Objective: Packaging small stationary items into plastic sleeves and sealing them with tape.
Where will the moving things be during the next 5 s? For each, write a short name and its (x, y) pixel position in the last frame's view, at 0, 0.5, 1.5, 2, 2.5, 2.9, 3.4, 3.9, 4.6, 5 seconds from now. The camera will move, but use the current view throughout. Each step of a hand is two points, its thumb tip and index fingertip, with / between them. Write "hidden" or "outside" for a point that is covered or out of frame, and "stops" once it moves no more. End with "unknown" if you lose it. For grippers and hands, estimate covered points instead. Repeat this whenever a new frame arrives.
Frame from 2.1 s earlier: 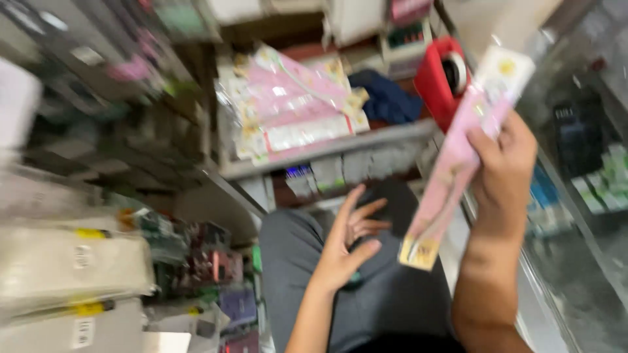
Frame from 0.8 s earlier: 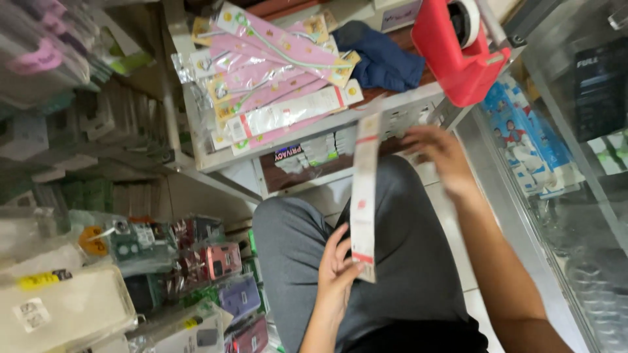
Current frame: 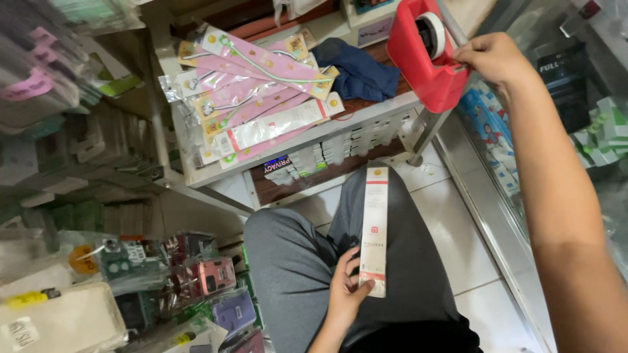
long pink and white card in a plastic sleeve: (375, 230) (374, 226) (372, 221) (374, 223) (378, 218) (379, 223) (377, 222) (373, 227) (364, 227) (364, 235)
small strip of clear tape: hidden (470, 71) (458, 71) hidden hidden hidden (401, 247) (416, 246) hidden hidden
left hand: (373, 284)/(359, 248) (374, 279)/(359, 247) (374, 275)/(360, 243) (377, 279)/(363, 247) (379, 274)/(378, 252) (388, 288)/(379, 253) (378, 278)/(371, 254) (388, 284)/(381, 255) (398, 294)/(393, 262) (394, 289)/(389, 259)
right hand: (455, 54)/(456, 58) (474, 77)/(475, 85) (461, 70)/(463, 84) (458, 106)/(454, 113) (407, 273)/(407, 250) (401, 281)/(400, 259) (401, 273)/(399, 253) (411, 274)/(413, 253) (414, 270)/(414, 260) (412, 274)/(417, 254)

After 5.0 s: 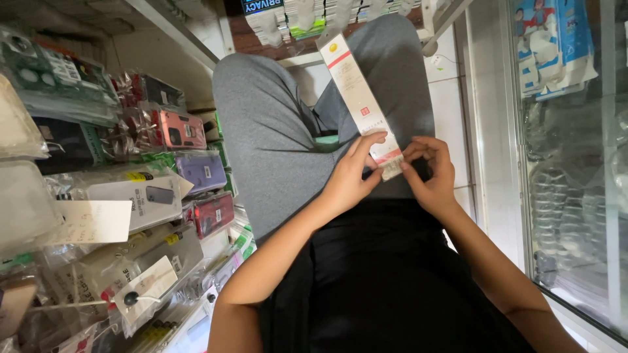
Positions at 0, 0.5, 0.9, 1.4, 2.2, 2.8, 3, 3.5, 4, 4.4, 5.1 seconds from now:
long pink and white card in a plastic sleeve: (362, 106) (359, 105) (354, 106) (357, 106) (357, 102) (357, 101) (365, 97) (388, 95) stops
small strip of clear tape: hidden hidden hidden hidden hidden (404, 127) (415, 127) (417, 133) (411, 132) (413, 130) (407, 129)
left hand: (381, 171)/(384, 135) (378, 167)/(383, 130) (376, 166)/(380, 129) (377, 164)/(377, 128) (376, 161)/(374, 124) (372, 157)/(366, 112) (374, 156)/(372, 106) (381, 159)/(392, 106) (386, 159)/(396, 108) (379, 154)/(384, 114) (386, 161)/(377, 114)
right hand: (404, 161)/(416, 139) (400, 158)/(412, 136) (398, 153)/(408, 136) (398, 153)/(408, 134) (401, 145)/(403, 132) (399, 144)/(409, 121) (403, 145)/(420, 120) (424, 151)/(423, 143) (408, 154)/(417, 128) (410, 153)/(419, 127) (410, 154)/(411, 131)

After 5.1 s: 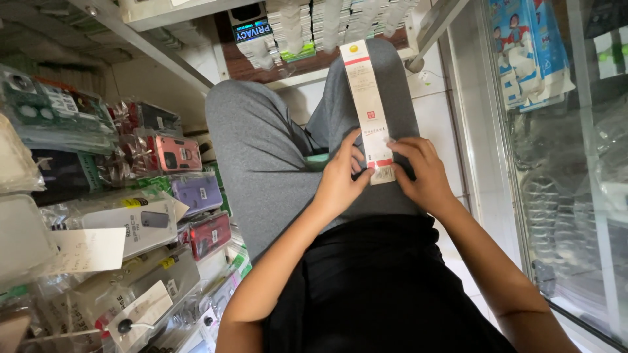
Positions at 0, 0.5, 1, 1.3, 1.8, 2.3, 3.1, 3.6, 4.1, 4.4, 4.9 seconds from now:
small strip of clear tape: (389, 143) (388, 143) (382, 162) hidden hidden hidden hidden hidden hidden hidden hidden
left hand: (371, 174)/(359, 130) (368, 171)/(358, 134) (368, 171)/(355, 135) (364, 171)/(351, 134) (365, 168)/(354, 134) (364, 163)/(356, 134) (361, 168)/(354, 133) (359, 167)/(354, 133) (362, 164)/(353, 132) (361, 165)/(353, 132) (357, 165)/(347, 133)
right hand: (394, 166)/(392, 144) (390, 169)/(388, 156) (386, 162)/(385, 167) (382, 162)/(387, 170) (375, 169)/(381, 170) (374, 166)/(379, 170) (372, 169)/(379, 173) (373, 174)/(375, 173) (373, 165)/(373, 168) (373, 163)/(370, 166) (368, 165)/(371, 171)

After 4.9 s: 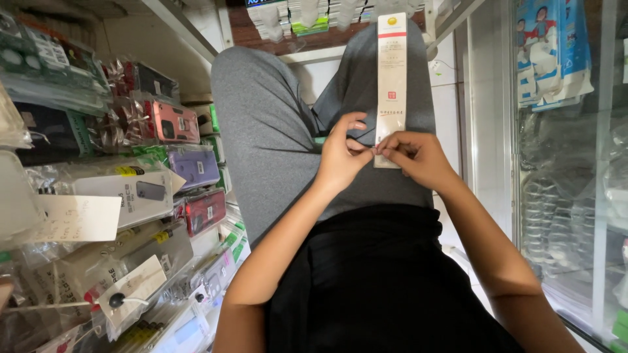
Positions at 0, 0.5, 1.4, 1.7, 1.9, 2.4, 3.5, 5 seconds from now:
long pink and white card in a plastic sleeve: (391, 91) (390, 92) (388, 93) (388, 94) (392, 95) (392, 91) (383, 92) (378, 99)
left hand: (372, 152)/(365, 116) (372, 153)/(362, 116) (371, 152)/(362, 115) (369, 154)/(361, 115) (372, 154)/(361, 116) (373, 149)/(362, 113) (389, 156)/(390, 125) (412, 178)/(417, 131)
right hand: (384, 152)/(387, 159) (381, 154)/(386, 159) (380, 154)/(383, 157) (378, 156)/(384, 158) (379, 154)/(385, 158) (379, 152)/(389, 154) (414, 147)/(411, 145) (416, 191)/(407, 181)

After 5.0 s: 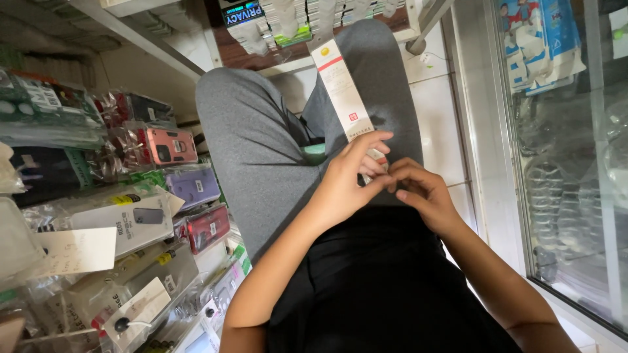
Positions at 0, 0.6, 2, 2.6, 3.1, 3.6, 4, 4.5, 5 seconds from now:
long pink and white card in a plastic sleeve: (349, 108) (339, 118) (376, 172) (451, 276) (397, 274) (410, 257) (409, 245) (413, 244) (400, 252)
small strip of clear tape: hidden hidden hidden hidden (386, 125) (430, 155) (427, 165) (435, 162) (428, 155)
left hand: (391, 182)/(389, 136) (378, 172)/(379, 131) (345, 148)/(353, 107) unknown
right hand: (399, 193)/(389, 184) (401, 181)/(394, 162) (412, 163)/(413, 161) (527, 52)/(577, 34) (416, 108)/(438, 91) (453, 156)/(431, 116) (479, 124)/(434, 120) (488, 123)/(484, 128) (491, 115)/(535, 113)

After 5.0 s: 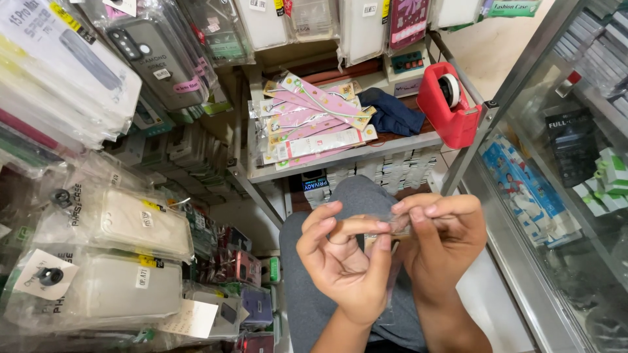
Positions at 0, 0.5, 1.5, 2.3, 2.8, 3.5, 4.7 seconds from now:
long pink and white card in a plastic sleeve: (391, 265) (393, 270) (387, 271) (401, 269) (406, 267) (409, 261) (401, 262)
small strip of clear tape: (394, 222) (401, 235) (387, 227) (397, 232) (406, 240) (409, 243) (403, 243)
left hand: (386, 237)/(325, 217) (387, 246)/(326, 220) (374, 243)/(320, 232) (386, 238)/(332, 249) (400, 247)/(350, 267) (392, 243)/(329, 258) (379, 252)/(327, 237)
right hand: (418, 209)/(433, 208) (420, 211)/(436, 207) (412, 227)/(408, 221) (425, 225)/(426, 228) (435, 232)/(439, 235) (443, 233)/(448, 238) (430, 232)/(440, 233)

